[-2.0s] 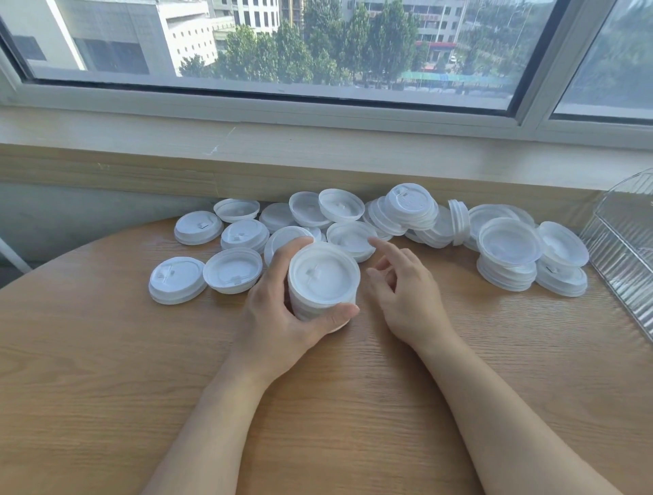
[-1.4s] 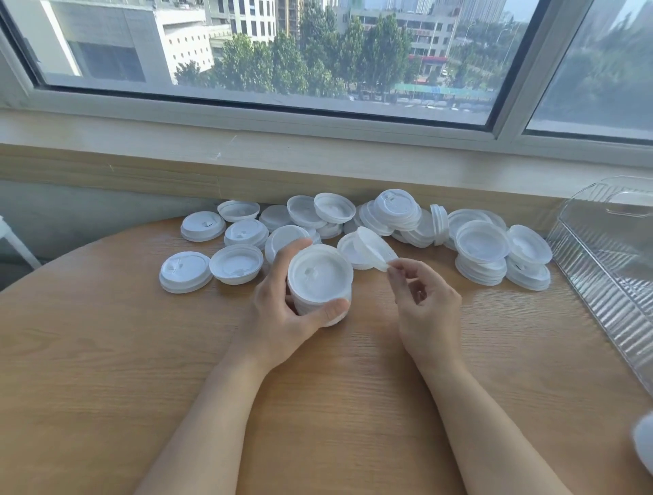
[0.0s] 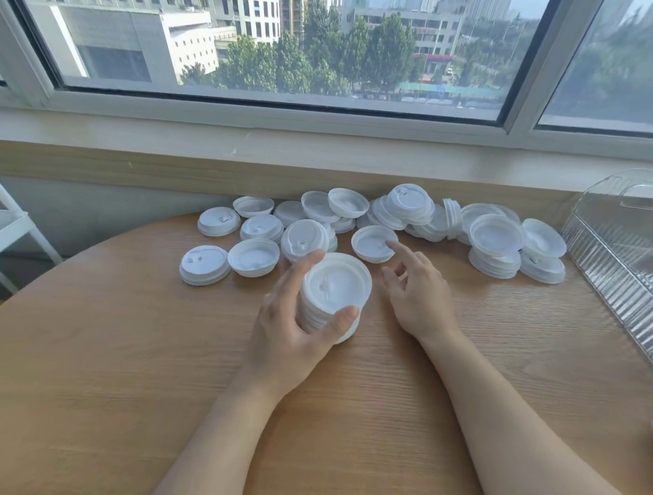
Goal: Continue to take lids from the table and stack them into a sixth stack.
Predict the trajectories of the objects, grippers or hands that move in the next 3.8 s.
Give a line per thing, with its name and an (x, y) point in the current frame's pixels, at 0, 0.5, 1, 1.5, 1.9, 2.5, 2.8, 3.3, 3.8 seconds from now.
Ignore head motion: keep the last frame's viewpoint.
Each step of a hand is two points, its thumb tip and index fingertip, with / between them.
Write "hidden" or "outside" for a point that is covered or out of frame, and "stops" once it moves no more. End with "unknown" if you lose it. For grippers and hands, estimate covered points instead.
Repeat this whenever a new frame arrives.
tall stack of white lids: (334, 297) (327, 290) (321, 286) (321, 286) (321, 286) (309, 278) (308, 276) (313, 282) (312, 280)
white plastic cup lid: (337, 283) (329, 276) (322, 273) hidden hidden hidden hidden hidden hidden
white plastic cup lid: (374, 243) (378, 251) (337, 232) (322, 261) (324, 265) (312, 259) (312, 256) hidden hidden
white plastic cup lid: hidden hidden hidden (368, 246) (368, 246) (378, 252) (381, 250) (323, 239) (311, 246)
left hand: (355, 309)/(325, 255) (351, 303)/(318, 252) (345, 296)/(305, 243) (336, 286)/(304, 235) (335, 295)/(312, 249) (332, 291)/(297, 246) (331, 286)/(294, 239) (334, 288)/(297, 236) (327, 277)/(290, 229)
right hand: (385, 266)/(386, 238) (391, 260)/(389, 261) (374, 256)/(370, 255) (362, 267)/(356, 247) (347, 272)/(343, 242) (397, 266)/(391, 247) (388, 266)/(385, 265) (359, 261)/(348, 257) (366, 256)/(357, 227)

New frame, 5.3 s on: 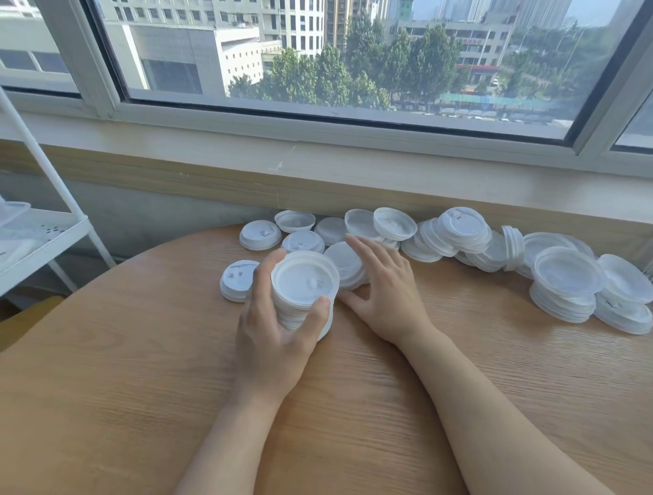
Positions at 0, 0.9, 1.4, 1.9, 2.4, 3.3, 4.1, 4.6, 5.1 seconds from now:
tall stack of white lids: (304, 296) (336, 306) (356, 311) (358, 313) (351, 313) (310, 291) (321, 295) (332, 300) (337, 306)
white plastic cup lid: (305, 279) (342, 293) (377, 300) hidden hidden hidden hidden hidden hidden
white plastic cup lid: (345, 261) (399, 289) (416, 269) (368, 292) (358, 293) (314, 275) (325, 278) (336, 283) hidden
white plastic cup lid: hidden (373, 272) (373, 272) (373, 272) (373, 272) (373, 272) (365, 291) (379, 257) (343, 287)
left hand: (324, 299)/(291, 253) (356, 317)/(325, 261) (380, 334)/(347, 262) (385, 331)/(346, 257) (369, 315)/(343, 261) (335, 294)/(292, 251) (345, 297)/(302, 250) (358, 304)/(317, 252) (358, 304)/(315, 244)
right hand: (335, 290)/(349, 234) (376, 315)/(427, 247) (398, 289)/(440, 246) (378, 302)/(400, 250) (376, 302)/(376, 266) (370, 307)/(383, 262) (368, 307)/(374, 286) (391, 288)/(384, 284) (383, 295)/(376, 265)

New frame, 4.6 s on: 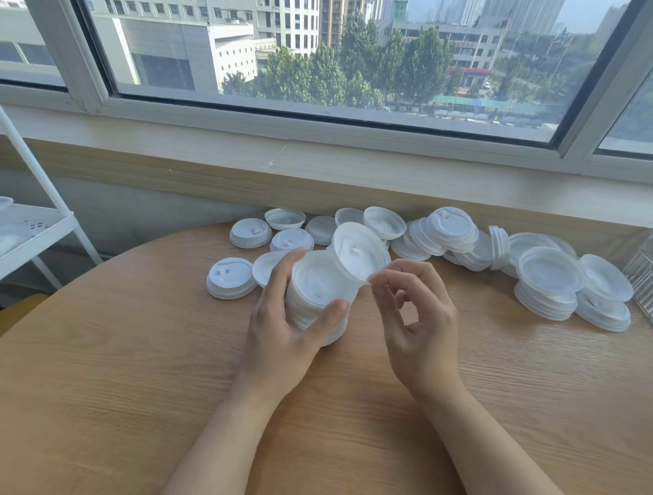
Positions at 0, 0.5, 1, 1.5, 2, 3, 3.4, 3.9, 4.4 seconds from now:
tall stack of white lids: (320, 297) (324, 303) (326, 298) (300, 284) (303, 286) (318, 302) (320, 300) (323, 301) (306, 295)
white plastic cup lid: (360, 252) (321, 280) (331, 281) (299, 266) (324, 267) hidden hidden hidden hidden
white plastic cup lid: (349, 253) (349, 253) (349, 253) (349, 253) (359, 263) (312, 265) (310, 274) (324, 278) (304, 280)
left hand: (346, 301)/(306, 250) (344, 300)/(304, 241) (348, 304)/(311, 252) (327, 282)/(279, 240) (326, 284)/(284, 241) (341, 295)/(309, 248) (329, 288)/(290, 234) (327, 297)/(312, 249) (329, 299)/(294, 249)
right hand: (378, 286)/(371, 281) (370, 292)/(364, 263) (368, 287)/(360, 259) (360, 289)/(356, 264) (355, 289)/(348, 268) (354, 291)/(338, 282) (370, 284)/(361, 248) (359, 285)/(353, 259) (350, 292)/(344, 262)

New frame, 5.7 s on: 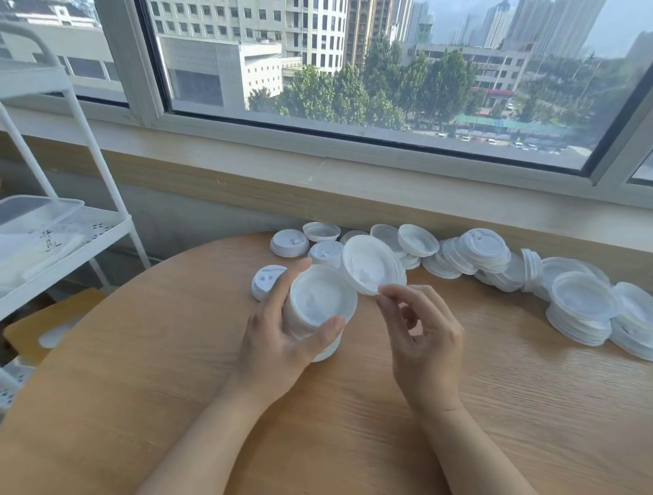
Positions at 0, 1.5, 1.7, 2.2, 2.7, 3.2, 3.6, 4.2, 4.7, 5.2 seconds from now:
tall stack of white lids: (319, 310) (311, 306) (316, 306) (319, 310) (320, 308) (315, 306) (285, 292) (305, 299) (309, 304) (309, 303)
white plastic cup lid: (371, 264) (313, 286) (319, 287) hidden hidden hidden hidden hidden hidden hidden
white plastic cup lid: hidden (374, 269) (361, 264) (324, 287) (327, 288) (320, 287) (288, 273) (309, 281) hidden hidden
white plastic cup lid: hidden (356, 317) (356, 317) (356, 317) (356, 317) (356, 317) (359, 314) (353, 255) (309, 282) (311, 282)
left hand: (341, 322)/(314, 263) (334, 308)/(303, 258) (338, 315)/(308, 256) (336, 310)/(306, 252) (335, 305)/(313, 256) (338, 311)/(312, 259) (306, 291)/(276, 248) (325, 305)/(296, 253) (326, 309)/(295, 245) (327, 307)/(305, 259)
right hand: (384, 298)/(383, 296) (387, 288)/(384, 294) (381, 290)/(375, 291) (370, 301)/(365, 275) (371, 302)/(364, 263) (363, 300)/(363, 267) (350, 336)/(353, 329) (375, 286)/(365, 282) (357, 304)/(355, 267) (355, 301)/(344, 271)

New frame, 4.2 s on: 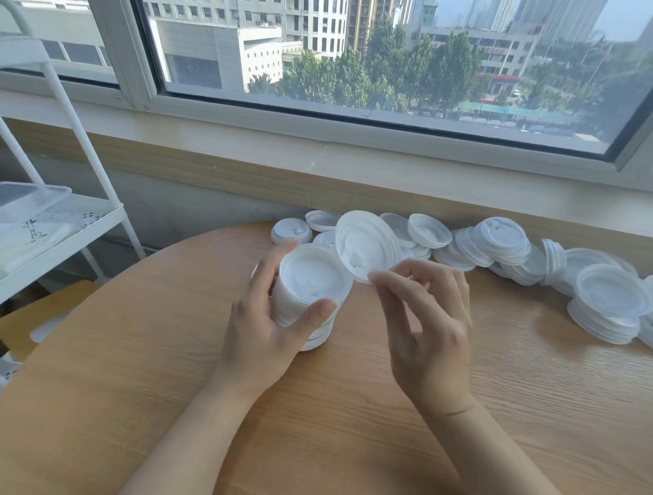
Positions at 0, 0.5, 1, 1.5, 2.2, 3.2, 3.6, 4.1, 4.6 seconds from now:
tall stack of white lids: (310, 295) (315, 301) (314, 299) (235, 292) (204, 271) (307, 308) (318, 316) (320, 316) (311, 303)
white plastic cup lid: (367, 246) (316, 278) (318, 278) (230, 267) (190, 246) (292, 289) hidden hidden hidden
white plastic cup lid: (260, 275) (260, 275) (260, 275) (260, 275) (263, 270) (298, 266) (293, 297) (305, 304) (296, 287)
left hand: (333, 302)/(299, 243) (334, 307)/(298, 234) (334, 304)/(310, 250) (251, 287)/(221, 243) (222, 262)/(176, 226) (335, 319)/(306, 255) (348, 324)/(315, 254) (337, 310)/(313, 252) (335, 310)/(300, 248)
right hand: (388, 281)/(377, 276) (368, 301)/(365, 260) (365, 297)/(352, 263) (330, 312)/(339, 267) (261, 287)/(285, 241) (365, 296)/(361, 275) (360, 316)/(339, 306) (364, 305)/(359, 264) (376, 298)/(378, 267)

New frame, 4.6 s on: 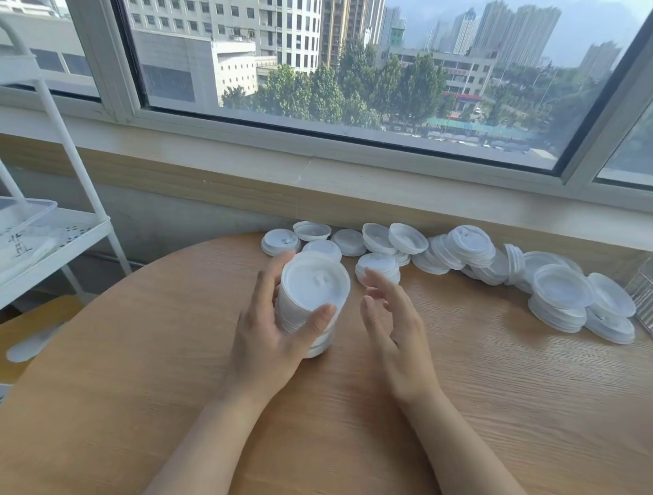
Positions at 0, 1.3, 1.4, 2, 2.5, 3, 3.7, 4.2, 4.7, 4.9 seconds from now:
tall stack of white lids: (310, 304) (270, 283) (270, 284) (266, 278) (254, 273) (255, 272) (248, 276) (250, 272) (256, 275) (257, 275)
white plastic cup lid: (315, 283) (262, 253) (262, 253) (247, 244) (239, 240) (241, 239) hidden hidden hidden hidden
white plastic cup lid: (321, 249) (317, 257) (317, 259) (316, 259) (299, 239) (299, 232) (261, 240) (257, 249) stops
left hand: (333, 309)/(298, 255) (282, 276)/(247, 235) (280, 276)/(246, 235) (283, 275)/(243, 233) (271, 269)/(228, 232) (272, 268)/(228, 232) (269, 268)/(229, 232) (269, 269)/(218, 226) (260, 266)/(232, 228) (260, 265)/(239, 231)
right hand: (366, 298)/(366, 272) (305, 270)/(318, 244) (303, 273)/(321, 245) (296, 276)/(318, 237) (285, 265)/(317, 208) (312, 241)/(332, 193) (286, 253)/(270, 254) (265, 253)/(260, 228) (269, 258)/(265, 227) (287, 241)/(289, 221)

